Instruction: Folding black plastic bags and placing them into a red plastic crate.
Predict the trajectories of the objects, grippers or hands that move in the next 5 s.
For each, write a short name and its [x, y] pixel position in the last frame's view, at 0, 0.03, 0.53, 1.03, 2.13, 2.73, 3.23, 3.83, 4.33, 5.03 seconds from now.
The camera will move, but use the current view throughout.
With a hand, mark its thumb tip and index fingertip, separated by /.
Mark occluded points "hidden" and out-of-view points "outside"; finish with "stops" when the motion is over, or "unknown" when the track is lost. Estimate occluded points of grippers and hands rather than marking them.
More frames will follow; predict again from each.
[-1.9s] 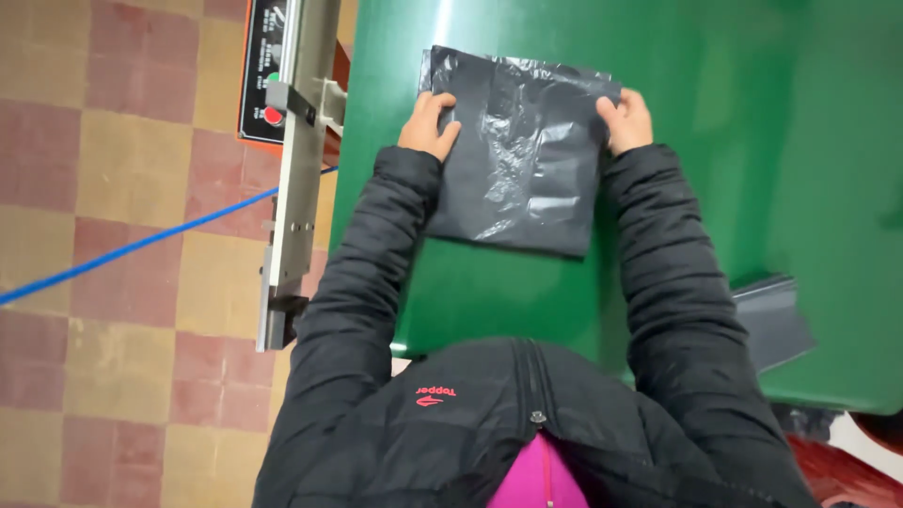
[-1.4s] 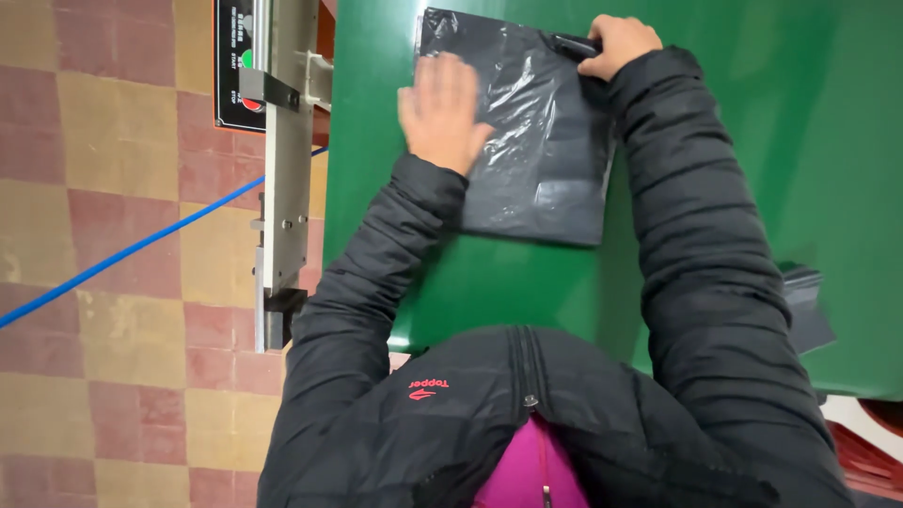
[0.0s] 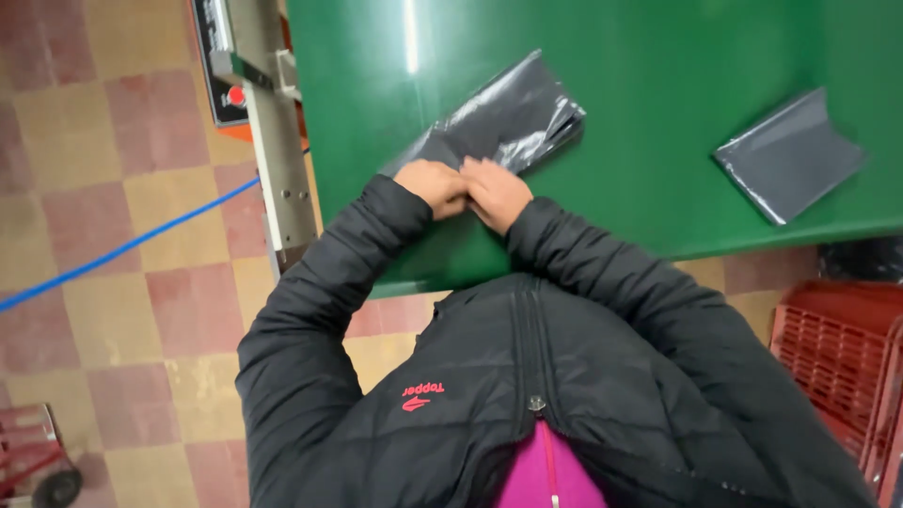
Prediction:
black plastic bag: [491, 130] [493, 131] [540, 141] [699, 168] [815, 202] outside [811, 486] [821, 472] hidden hidden
black plastic bag: [789, 157] [789, 157] [789, 157] [789, 157] [815, 216] outside [804, 491] hidden hidden hidden
black plastic bag: hidden hidden hidden hidden hidden hidden hidden [887, 165] [887, 165] [764, 62]
left hand: [453, 187]/[446, 180] [462, 189]/[455, 182] [504, 130]/[481, 128] [644, 151]/[634, 142] [789, 199]/[816, 182] [869, 371]/[896, 369] [822, 344]/[830, 339] [724, 295]/[742, 270] [649, 204]/[662, 192] [636, 31]/[633, 35]
right hand: [476, 196]/[464, 177] [480, 199]/[470, 182] [546, 181]/[549, 165] [718, 181]/[754, 167] unknown

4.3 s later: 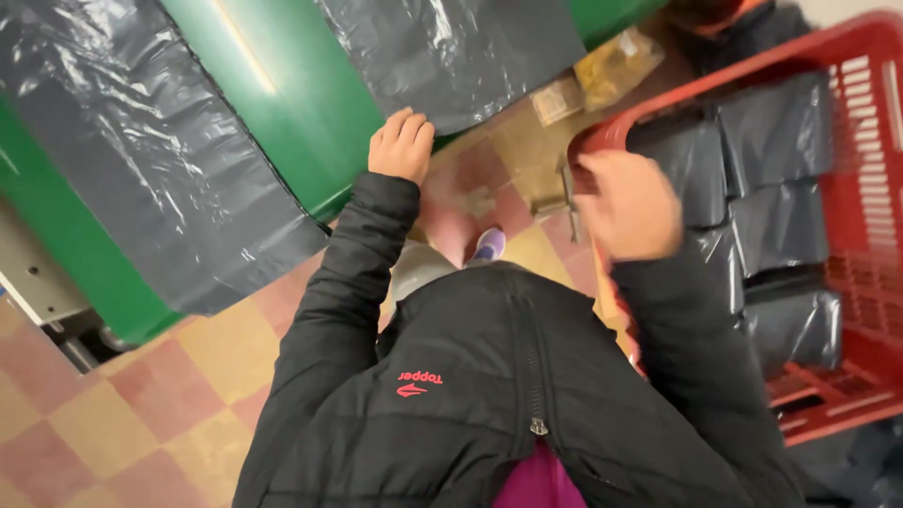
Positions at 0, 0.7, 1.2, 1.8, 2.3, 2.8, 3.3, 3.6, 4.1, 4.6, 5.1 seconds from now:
black plastic bag: [451, 54] outside outside outside [431, 20] [451, 35] [500, 35] [495, 19] [560, 70] stops
black plastic bag: [148, 148] [148, 148] [148, 148] [148, 148] [148, 148] [148, 148] [148, 148] [148, 148] [220, 200] [201, 189] [183, 33]
left hand: [427, 137]/[429, 120] outside outside outside [388, 81]/[344, 41] [432, 124]/[430, 117] [455, 22]/[452, 30] outside/[436, 7] [240, 259]/[252, 269] [238, 275]/[236, 272] [139, 31]/[117, 12]
right hand: [588, 194]/[596, 156] outside outside outside [499, 65]/[490, 57] [452, 110]/[433, 84] [530, 78]/[524, 63] [519, 53]/[523, 47] [395, 224]/[397, 223] [396, 219]/[401, 226] outside

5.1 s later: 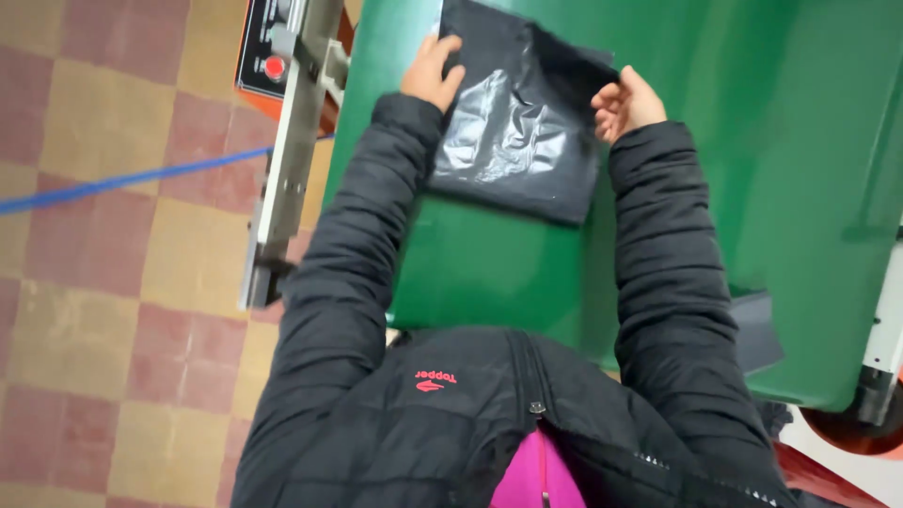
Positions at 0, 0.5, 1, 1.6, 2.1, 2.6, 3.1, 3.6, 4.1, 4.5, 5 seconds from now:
black plastic bag: [755, 333] [755, 333] [755, 333] [755, 333] [755, 333] [755, 333] [724, 323] [715, 308] [809, 482] outside hidden
black plastic bag: [519, 116] [518, 129] [495, 141] [479, 160] [508, 186] [503, 190] [712, 305] [697, 290] [783, 451] outside outside
left hand: [462, 72]/[461, 48] [469, 74]/[466, 39] [440, 78]/[479, 83] [415, 195]/[422, 181] [488, 170]/[481, 187] [503, 180]/[491, 170] [714, 271]/[702, 260] [700, 278]/[699, 256] [797, 463]/[830, 471] outside [723, 507]/[731, 503]
right hand: [628, 69]/[612, 95] [579, 65]/[599, 44] [562, 109]/[564, 106] [511, 216]/[506, 197] [510, 239]/[511, 223] [517, 233]/[519, 230] [738, 322]/[772, 335] [721, 314]/[762, 318] [792, 472]/[830, 453] outside outside

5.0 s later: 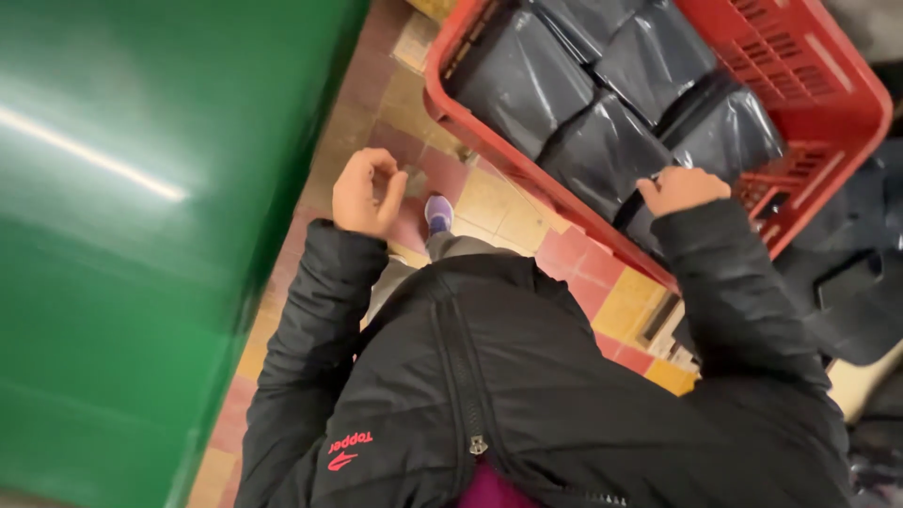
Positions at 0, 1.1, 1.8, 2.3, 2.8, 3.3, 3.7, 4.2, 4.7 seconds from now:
black plastic bag: hidden [206, 76] [145, 77] [191, 18] [181, 13] [196, 74] [202, 81] [261, 83] [260, 62]
left hand: [402, 171]/[391, 162] [283, 192]/[233, 166] [94, 188]/[89, 182] outside [129, 52]/[64, 19] [56, 149]/[96, 88] [201, 184]/[152, 168] [225, 127]/[251, 133] [197, 88]/[182, 102]
right hand: [632, 186]/[652, 185] [570, 109]/[577, 118] [184, 23]/[184, 11] outside outside [206, 56]/[188, 55] [264, 80]/[241, 76] [306, 148]/[283, 146] [299, 85]/[302, 82]

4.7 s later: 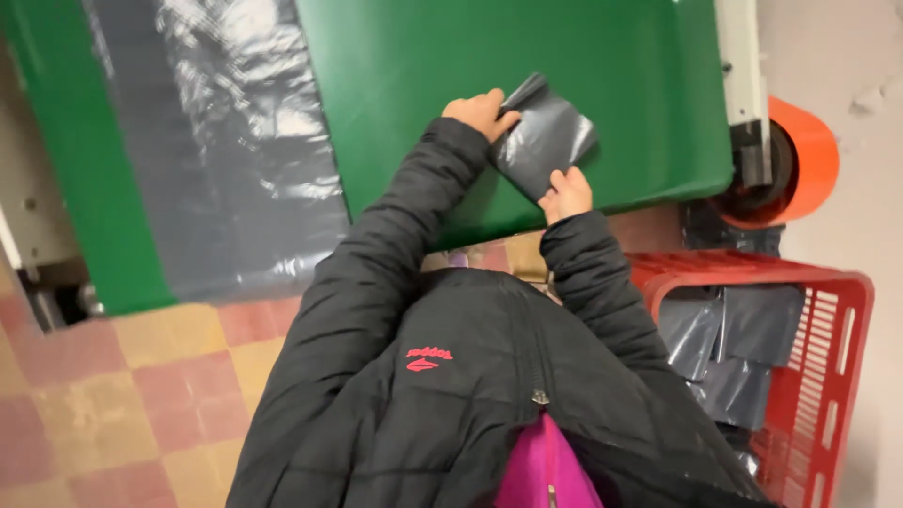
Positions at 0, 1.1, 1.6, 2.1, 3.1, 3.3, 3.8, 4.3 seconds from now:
black plastic bag: [543, 138] [568, 157] stops
black plastic bag: [219, 134] [272, 177] [327, 65] [305, 69] [278, 102] [291, 107] [349, 117] [351, 131]
left hand: [518, 120]/[494, 115] [178, 286]/[176, 279] [190, 25]/[190, 17] [188, 28]/outside [207, 154]/[180, 118] [251, 176]/[248, 172] [286, 103]/[278, 107] [308, 109]/[292, 95]
right hand: [554, 174]/[554, 172] [343, 283]/[314, 262] outside outside [309, 136]/[301, 133] [281, 170]/[251, 147] [355, 150]/[351, 136] [378, 161]/[400, 144]

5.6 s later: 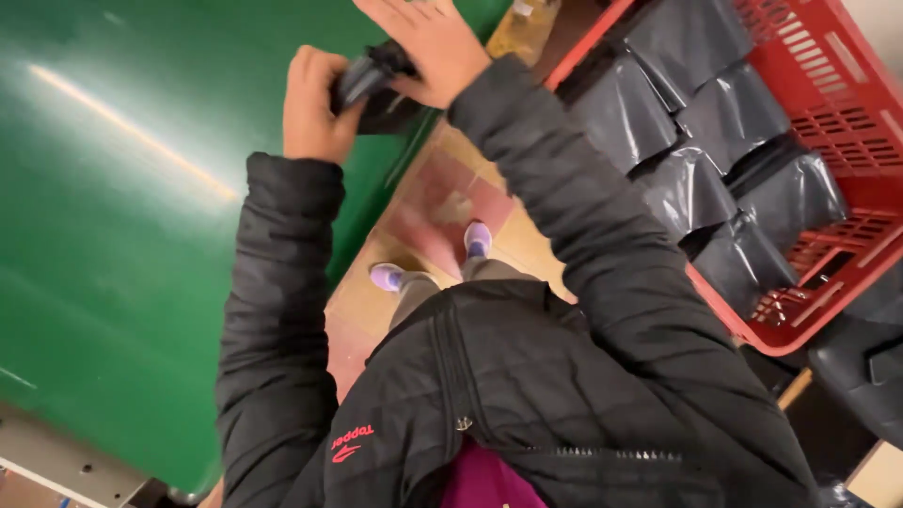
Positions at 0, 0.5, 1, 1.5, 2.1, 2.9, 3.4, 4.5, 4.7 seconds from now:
black plastic bag: [381, 96] [769, 134] hidden hidden hidden hidden hidden hidden hidden
black plastic bag: [372, 82] [769, 125] [716, 110] [672, 132] stops
black plastic bag: hidden hidden hidden hidden outside [247, 63] [259, 20] [269, 69] [252, 65]
left hand: [351, 89]/[333, 64] [426, 204]/[409, 211] [375, 218]/[383, 244] [353, 223]/[338, 230] [352, 210]/[321, 166] [239, 177]/[245, 164] [116, 33]/[116, 54] [181, 120]/[180, 104] [224, 149]/[183, 128]
right hand: [385, 75]/outside [806, 131]/[826, 106] [722, 140]/[770, 131] [372, 171]/[371, 150] [421, 19]/outside outside/[387, 4] outside [301, 54]/[276, 44] [298, 60]/[270, 43]

